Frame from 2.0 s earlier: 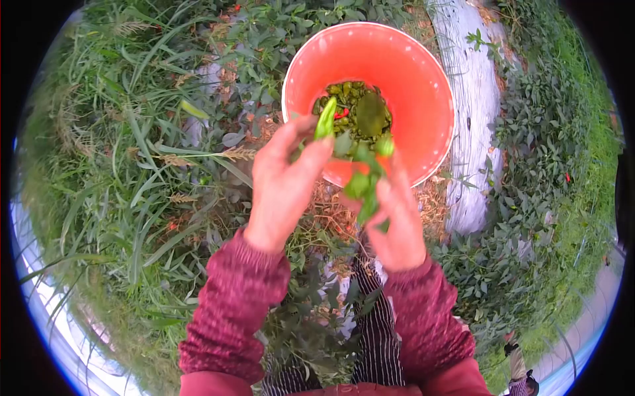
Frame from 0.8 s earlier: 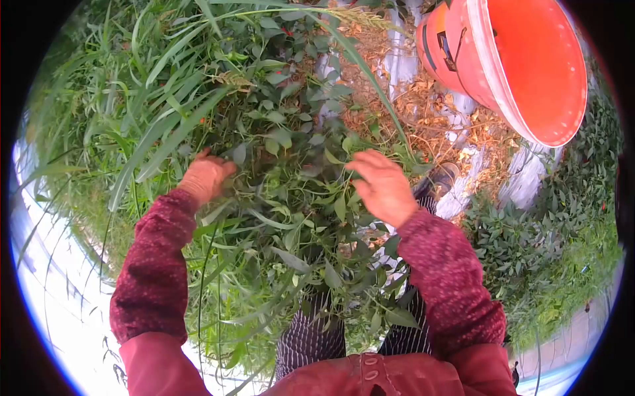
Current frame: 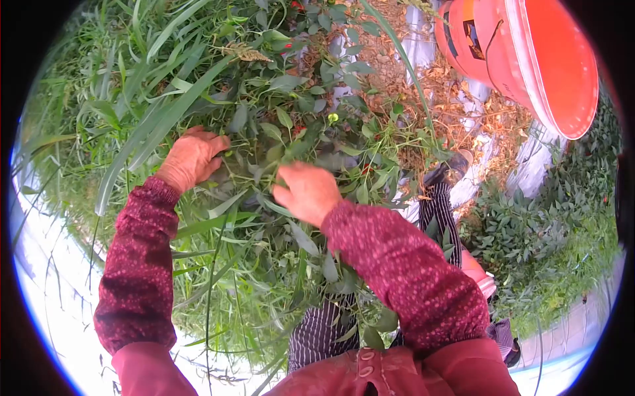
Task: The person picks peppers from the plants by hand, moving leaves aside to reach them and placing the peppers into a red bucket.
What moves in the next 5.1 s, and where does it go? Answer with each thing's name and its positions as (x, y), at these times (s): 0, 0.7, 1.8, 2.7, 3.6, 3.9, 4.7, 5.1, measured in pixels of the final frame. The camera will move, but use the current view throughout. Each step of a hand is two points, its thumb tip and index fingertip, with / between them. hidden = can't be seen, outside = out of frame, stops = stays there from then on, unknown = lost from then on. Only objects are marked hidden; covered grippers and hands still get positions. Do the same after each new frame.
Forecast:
left hand: (216, 163)/(226, 146) (166, 136)/(176, 118) (171, 129)/(185, 115) (209, 168)/(219, 157) (258, 193)/(276, 176) (342, 76)/(344, 71) (290, 68)/(284, 63) (295, 72)/(299, 65)
right hand: (278, 194)/(283, 185) (343, 178)/(336, 167) (299, 191)/(292, 175) (300, 262)/(292, 256) (365, 163)/(360, 128) (353, 168)/(339, 145) (342, 177)/(327, 152) (337, 173)/(320, 144)

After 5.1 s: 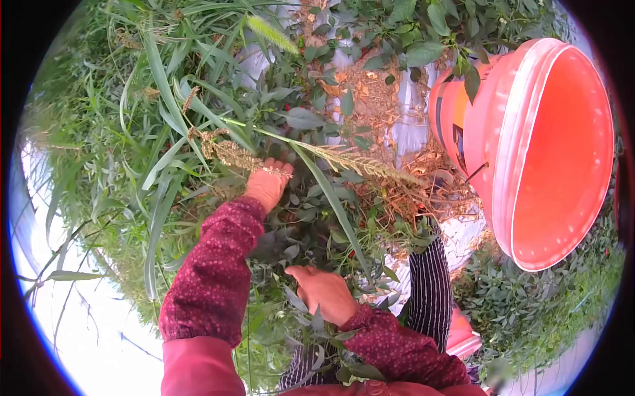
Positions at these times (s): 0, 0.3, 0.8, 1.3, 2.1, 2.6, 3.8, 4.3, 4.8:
small red peppers: (286, 164) (285, 167) (335, 241) (329, 255) (328, 250) (334, 240) (370, 224) (372, 223) (370, 214)
left hand: (281, 179)/(285, 171) (282, 177)/(280, 165) (337, 243)/(340, 221) (285, 152)/(283, 147) (274, 119)/(274, 112) (276, 134)/(277, 131) (363, 209)/(369, 199) (334, 109)/(324, 98) (329, 166)/(323, 158)
right hand: (305, 295)/(293, 270) (304, 266)/(296, 254) (344, 225)/(338, 214) (326, 243)/(316, 235) (326, 242)/(316, 236) (337, 229)/(327, 224) (376, 215)/(366, 212) (383, 205)/(365, 202) (374, 204)/(368, 191)

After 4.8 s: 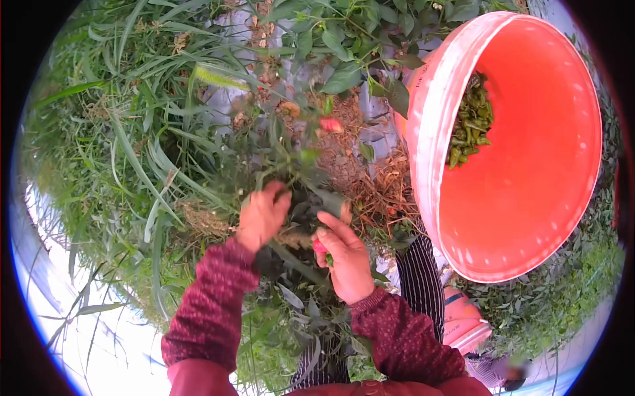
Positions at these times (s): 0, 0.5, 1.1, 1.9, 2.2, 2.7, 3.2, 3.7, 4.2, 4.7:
small red peppers: (317, 242) (304, 269) (308, 270) hidden hidden hidden hidden hidden hidden hidden
leafy sprig with green peppers: (290, 163) (323, 234) (310, 254) (278, 261) (280, 263) (264, 292) (290, 286) (288, 308) (422, 293) hidden
left hand: (288, 196)/(284, 188) (284, 260)/(288, 231) (264, 283)/(262, 277) (251, 315)/(256, 306) (275, 275)/(268, 264) (269, 317)/(274, 302) (294, 299)/(290, 284) (291, 316)/(288, 299) (438, 318)/(454, 274) (261, 209)/(250, 181)
right hand: (324, 230)/(320, 217) (305, 255)/(302, 246) (305, 259)/(299, 245) (295, 286)/(279, 278) (293, 287)/(279, 278) (292, 273)/(278, 264) (290, 262)/(285, 253) (290, 280)/(289, 267) (287, 278)/(288, 275) (298, 285)/(288, 272)

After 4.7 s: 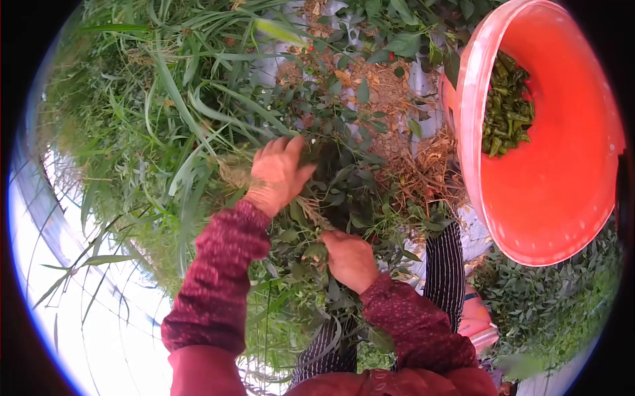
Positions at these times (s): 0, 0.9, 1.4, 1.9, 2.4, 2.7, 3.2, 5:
left hand: (307, 166)/(299, 136) (268, 220)/(265, 194) (256, 216)/(259, 199) (269, 244)/(258, 241) (309, 102)/(312, 98) (276, 68)/(277, 64) (308, 113)/(319, 94) (292, 99)/(286, 90)
right hand: (333, 252)/(325, 236) (327, 261)/(316, 246) (327, 259)/(316, 244) (324, 265)/(313, 248) (325, 267)/(314, 246) (329, 265)/(318, 244) (324, 265)/(314, 242) (324, 266)/(315, 242)

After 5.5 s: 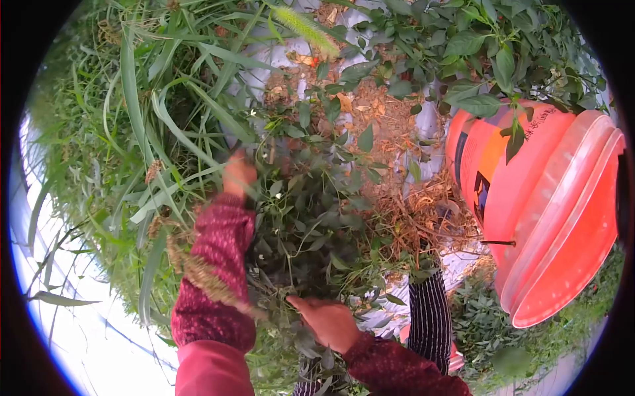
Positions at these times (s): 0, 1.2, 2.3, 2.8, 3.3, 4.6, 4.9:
red bucket with white rim: (538, 204) (538, 204) (532, 205) (522, 203) (510, 187) (603, 208) (612, 148)
left hand: (249, 164)/(247, 149) (296, 167)/(301, 141) unknown
right hand: (309, 319)/(296, 296) (318, 318)/(304, 290) (582, 298)/(597, 282) (589, 247)/(597, 233) (597, 234)/(601, 216) unknown

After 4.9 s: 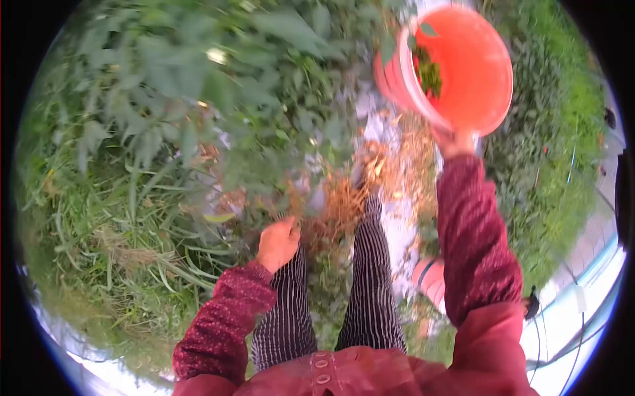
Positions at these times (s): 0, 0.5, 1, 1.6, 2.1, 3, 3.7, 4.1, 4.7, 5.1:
red bucket with white rim: (446, 71) (434, 86) stops
pepper plant branch: hidden hidden (273, 148) (236, 158) (233, 166) (259, 173) (273, 155) (270, 169) (279, 177) (269, 198)
left hand: (296, 229)/(295, 217) (347, 142)/(356, 123) (263, 117)/(277, 97) (236, 214)/(231, 208) (254, 216)/(247, 208) (266, 191)/(267, 179) (266, 182)/(267, 163) (291, 194)/(303, 178) (282, 165)/(291, 160) (278, 195)/(290, 185)
right hand: (453, 111)/(448, 106) (437, 145)/(421, 143) (327, 212)/(320, 208) (332, 207)/(327, 203) (269, 158)/(279, 134) (280, 221)/(266, 203) (265, 204)/(263, 172) (259, 209)/(255, 198) (306, 213)/(299, 191) (298, 207)/(287, 181)

